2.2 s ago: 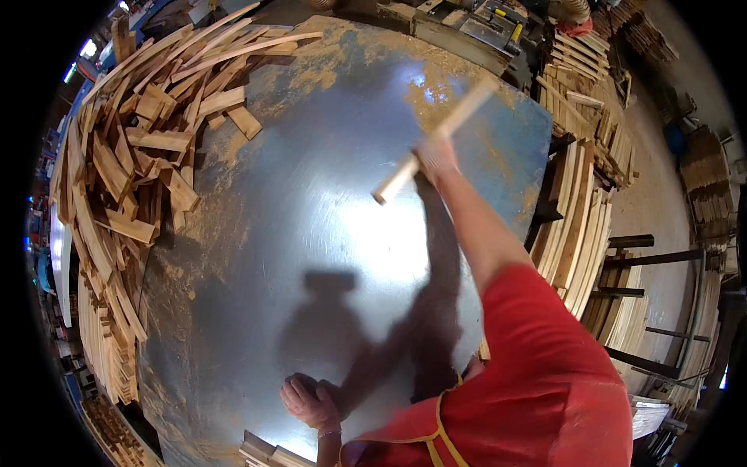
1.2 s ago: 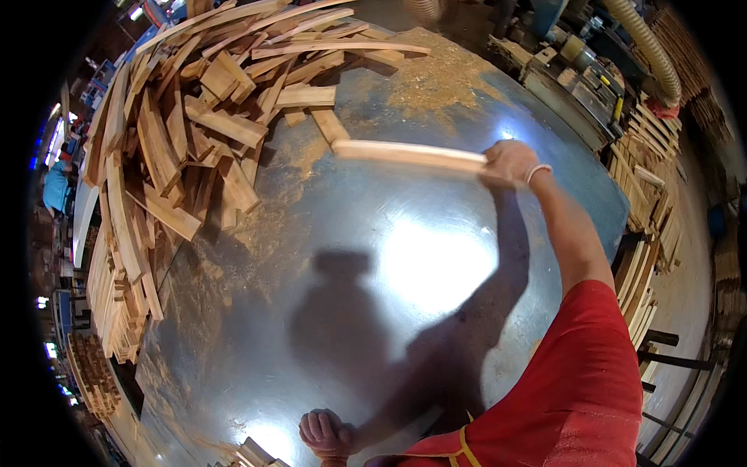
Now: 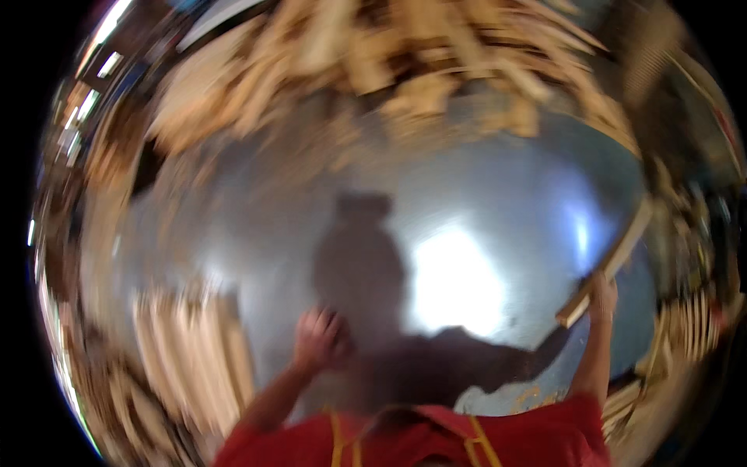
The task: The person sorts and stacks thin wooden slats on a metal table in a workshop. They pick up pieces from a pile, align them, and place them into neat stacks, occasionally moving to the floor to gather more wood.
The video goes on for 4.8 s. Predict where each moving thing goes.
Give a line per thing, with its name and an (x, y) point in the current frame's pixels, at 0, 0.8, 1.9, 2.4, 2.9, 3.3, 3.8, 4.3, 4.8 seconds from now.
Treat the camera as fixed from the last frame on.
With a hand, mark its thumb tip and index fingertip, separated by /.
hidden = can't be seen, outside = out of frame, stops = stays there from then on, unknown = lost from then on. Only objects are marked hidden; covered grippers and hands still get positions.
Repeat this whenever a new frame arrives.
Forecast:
curved wooden slat: (607, 264) (289, 367) (210, 342) (145, 94) hidden hidden hidden hidden hidden
batch of pale wooden slats: (216, 360) (216, 360) (216, 360) (216, 360) (231, 382) (228, 385) (231, 372) (224, 386) (196, 400)
small bunch of pale slats: hidden hidden hidden hidden hidden (223, 366) (223, 366) (223, 366) (202, 376)
left hand: (346, 342)/(342, 319) (271, 421)/(265, 409) (245, 412)/(242, 400) (233, 405)/(226, 396) (214, 408)/(222, 408) (239, 426)/(242, 418) (219, 358)/(216, 347) (226, 393)/(224, 376) (230, 424)/(229, 403)
right hand: (599, 270)/(596, 272) (289, 396)/(302, 373) (229, 396)/(236, 387) (166, 172)/(200, 155) (245, 402)/(262, 382) (266, 366)/(290, 344) (246, 339)/(268, 323) (257, 340)/(278, 318) (215, 410)/(234, 384)

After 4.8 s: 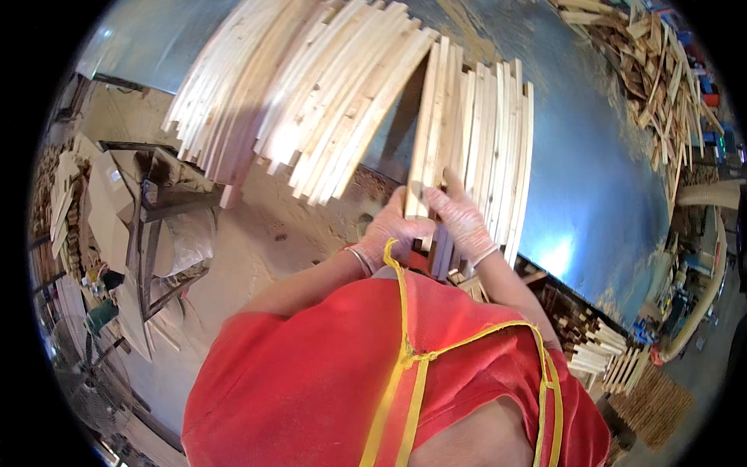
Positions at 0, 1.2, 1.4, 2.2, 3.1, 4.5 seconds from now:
small bunch of pale slats: (433, 134) (433, 112) (443, 112) (445, 120) (429, 120) (366, 104)
brownish wooden slat: hidden (394, 108) (400, 103) (413, 132) (415, 117) hidden
left hand: (433, 225)/(421, 194) (379, 186)/(392, 158) (393, 175)/(400, 138) (366, 159)/(355, 142) (406, 213)/(390, 202) (340, 109)/(318, 98)
right hand: (424, 192)/(450, 172) (424, 167)/(448, 142) (431, 163)/(448, 140) (420, 166)/(417, 158) (408, 163)/(419, 151) (327, 158)/(336, 145)

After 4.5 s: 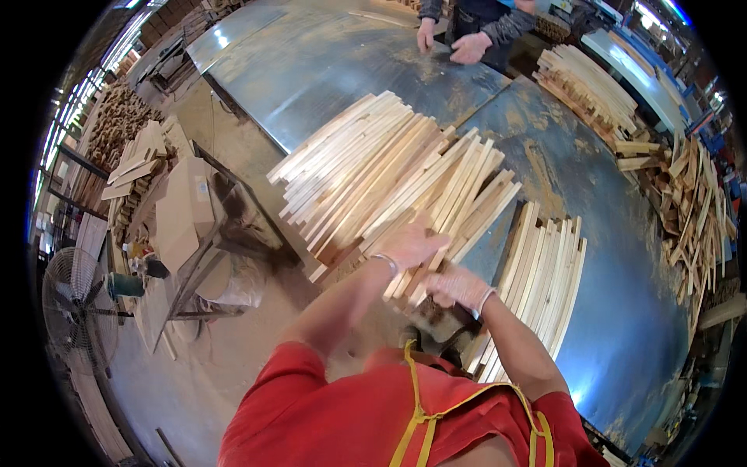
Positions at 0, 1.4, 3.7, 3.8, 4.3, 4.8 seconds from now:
batch of pale wooden slats: (537, 294) (561, 279) (491, 247) (493, 241) (414, 139) (389, 118)
left hand: (444, 240)/(424, 221) (541, 272)/(519, 252) (487, 314)/(483, 307) (478, 304)/(477, 292) (390, 209)/(398, 185) (390, 191)/(401, 167)
right hand: (423, 277)/(428, 266) (575, 282)/(578, 273) (501, 292)/(503, 288) (495, 297)/(492, 286) (398, 171)/(404, 175) (444, 235)/(455, 224)

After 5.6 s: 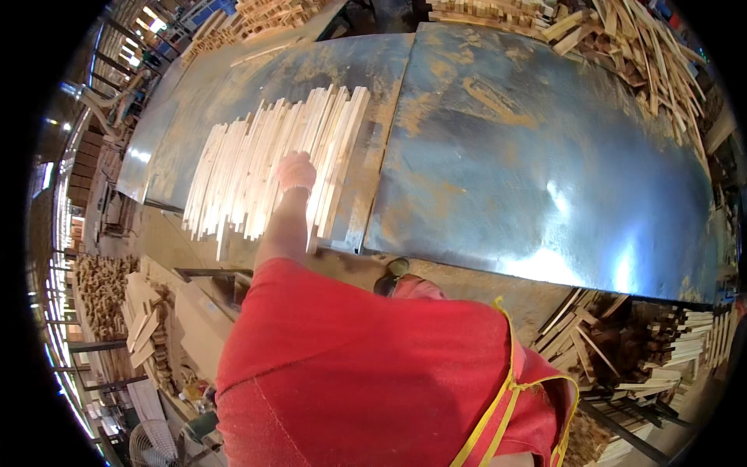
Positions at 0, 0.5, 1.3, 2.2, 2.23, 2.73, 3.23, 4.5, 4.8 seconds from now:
armful of curved wooden slats: hidden hidden (552, 339) (552, 339) (552, 339) (552, 339) (552, 339) (552, 330) (556, 311)
left hand: (307, 163)/(308, 162) (345, 89)/(335, 90) (290, 127)/(281, 111) (517, 409)/(526, 408) (517, 413)/(525, 412) (469, 424)/(466, 419) (476, 402)/(471, 395) (576, 358)/(578, 342) (557, 346)/(555, 339)
right hand: (596, 340)/(604, 334) (481, 408)/(488, 410) (404, 388)/(416, 390) unknown

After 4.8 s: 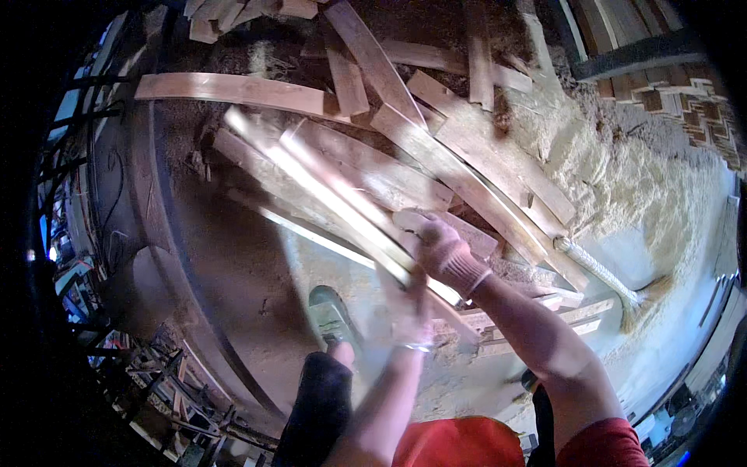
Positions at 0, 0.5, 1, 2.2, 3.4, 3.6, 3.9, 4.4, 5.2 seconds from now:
armful of curved wooden slats: (356, 210) (360, 221) (366, 230) (373, 232) (386, 352) (398, 382) (466, 428) hidden outside
left hand: (427, 260)/(411, 249) (322, 221)/(325, 222) (332, 224)/(349, 229) (336, 245)/(355, 234) (395, 364)/(425, 345) (437, 438)/(470, 389) outside unknown
right hand: (420, 233)/(422, 215) (508, 193)/(522, 173) (490, 237)/(491, 222) (411, 145)/(437, 120) (426, 423)/(432, 385) outside unknown

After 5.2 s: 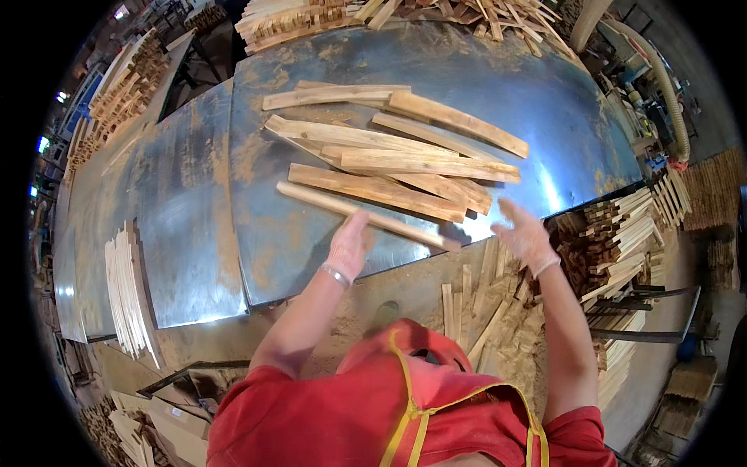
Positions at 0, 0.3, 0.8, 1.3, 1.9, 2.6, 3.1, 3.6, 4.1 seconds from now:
tan wooden slat: (368, 216) (355, 231) (315, 217) (282, 236) (237, 285) (243, 230) (237, 246) hidden hidden
pale curved wooden slat: (430, 163) (430, 163) (417, 169) (306, 134) (298, 135) (286, 137) (265, 132) (229, 229) (241, 225)
orange-brown wooden slat: (376, 191) (376, 191) (376, 191) (376, 191) (339, 179) (241, 203) (219, 227) (228, 237) (238, 236)
left hand: (363, 212)/(365, 214) (361, 267)/(360, 261) (332, 221)/(332, 223) (303, 251)/(301, 250) (255, 311)/(252, 302) (279, 260)/(248, 246) (226, 257)/(240, 245) (264, 284)/(261, 279) (306, 374)/(311, 373)
right hand: (494, 226)/(502, 202) (436, 263)/(433, 231) (410, 191)/(403, 158) (381, 135)/(377, 111) (385, 201)/(376, 164) (259, 224)/(262, 208) (314, 136)/(310, 113) (254, 254)/(260, 228) (250, 240)/(233, 210)

